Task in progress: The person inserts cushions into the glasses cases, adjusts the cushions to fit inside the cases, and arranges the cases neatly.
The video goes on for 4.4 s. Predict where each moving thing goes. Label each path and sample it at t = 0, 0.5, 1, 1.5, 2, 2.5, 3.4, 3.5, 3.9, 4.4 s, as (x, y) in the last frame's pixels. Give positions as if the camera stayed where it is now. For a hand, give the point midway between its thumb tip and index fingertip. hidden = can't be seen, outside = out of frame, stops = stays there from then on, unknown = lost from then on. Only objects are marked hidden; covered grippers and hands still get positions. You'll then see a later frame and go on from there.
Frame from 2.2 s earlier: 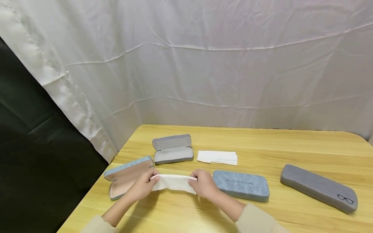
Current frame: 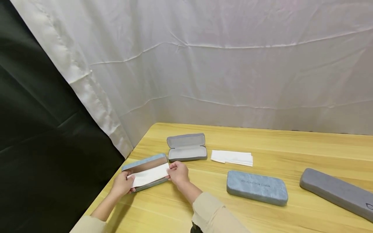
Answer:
folded white cloth: (150, 175) (151, 175) (150, 177) (151, 178) (151, 178) (152, 178) (167, 177) stops
blue glasses case with tan lining: (147, 172) (147, 172) (147, 172) (147, 172) (146, 171) (149, 172) (164, 172) stops
left hand: (133, 175) (134, 174) (134, 177) (135, 180) (144, 183) (152, 187) (167, 189) (168, 189) (163, 177) (159, 174)
right hand: (168, 170) (169, 171) (168, 170) (169, 171) (164, 182) (169, 187) (184, 188) (185, 188) (178, 176) (174, 168)

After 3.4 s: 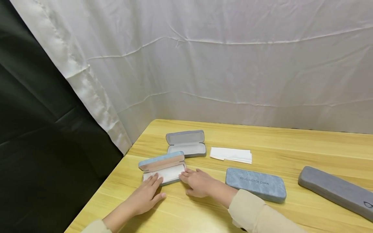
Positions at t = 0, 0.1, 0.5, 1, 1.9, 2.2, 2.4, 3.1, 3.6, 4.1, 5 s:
left hand: (166, 186) (166, 186) (162, 174) (158, 170) (159, 171) (160, 171) (160, 172) (160, 174) (160, 174) (160, 175) (159, 165)
right hand: (183, 184) (184, 184) (177, 173) (173, 165) (177, 165) (178, 166) (179, 165) (174, 162) (170, 160) (171, 165) (171, 164)

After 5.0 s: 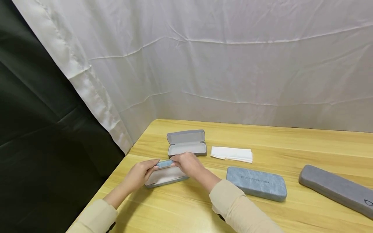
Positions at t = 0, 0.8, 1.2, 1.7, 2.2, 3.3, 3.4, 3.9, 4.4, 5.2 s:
left hand: (160, 164) (161, 165) (161, 168) (161, 170) (161, 170) (163, 177) (163, 178) (163, 178) (177, 174) (206, 165)
right hand: (172, 163) (173, 165) (172, 165) (173, 167) (173, 168) (175, 175) (175, 176) (178, 178) (185, 181) (221, 166)

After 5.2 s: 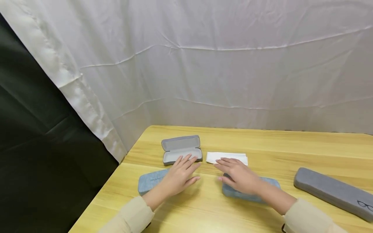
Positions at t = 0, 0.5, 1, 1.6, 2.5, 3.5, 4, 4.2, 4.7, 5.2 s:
folded white cloth: (227, 158) (227, 158) (227, 159) (228, 159) (228, 160) (226, 153) (219, 151) (214, 152) (202, 152) (192, 151)
left hand: (201, 170) (209, 157) (213, 151) (213, 153) (213, 155) (209, 148) (201, 150) (196, 151) (184, 151) (175, 151)
right hand: (217, 171) (233, 159) (244, 156) (245, 158) (247, 159) (247, 150) (241, 146) (236, 147) (223, 147) (213, 146)

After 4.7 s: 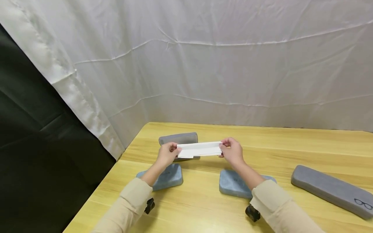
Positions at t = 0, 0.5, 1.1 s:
folded white cloth: (199, 150) (190, 149) (185, 150)
left hand: (182, 149) (173, 149) (170, 149)
right hand: (221, 145) (211, 144) (205, 146)

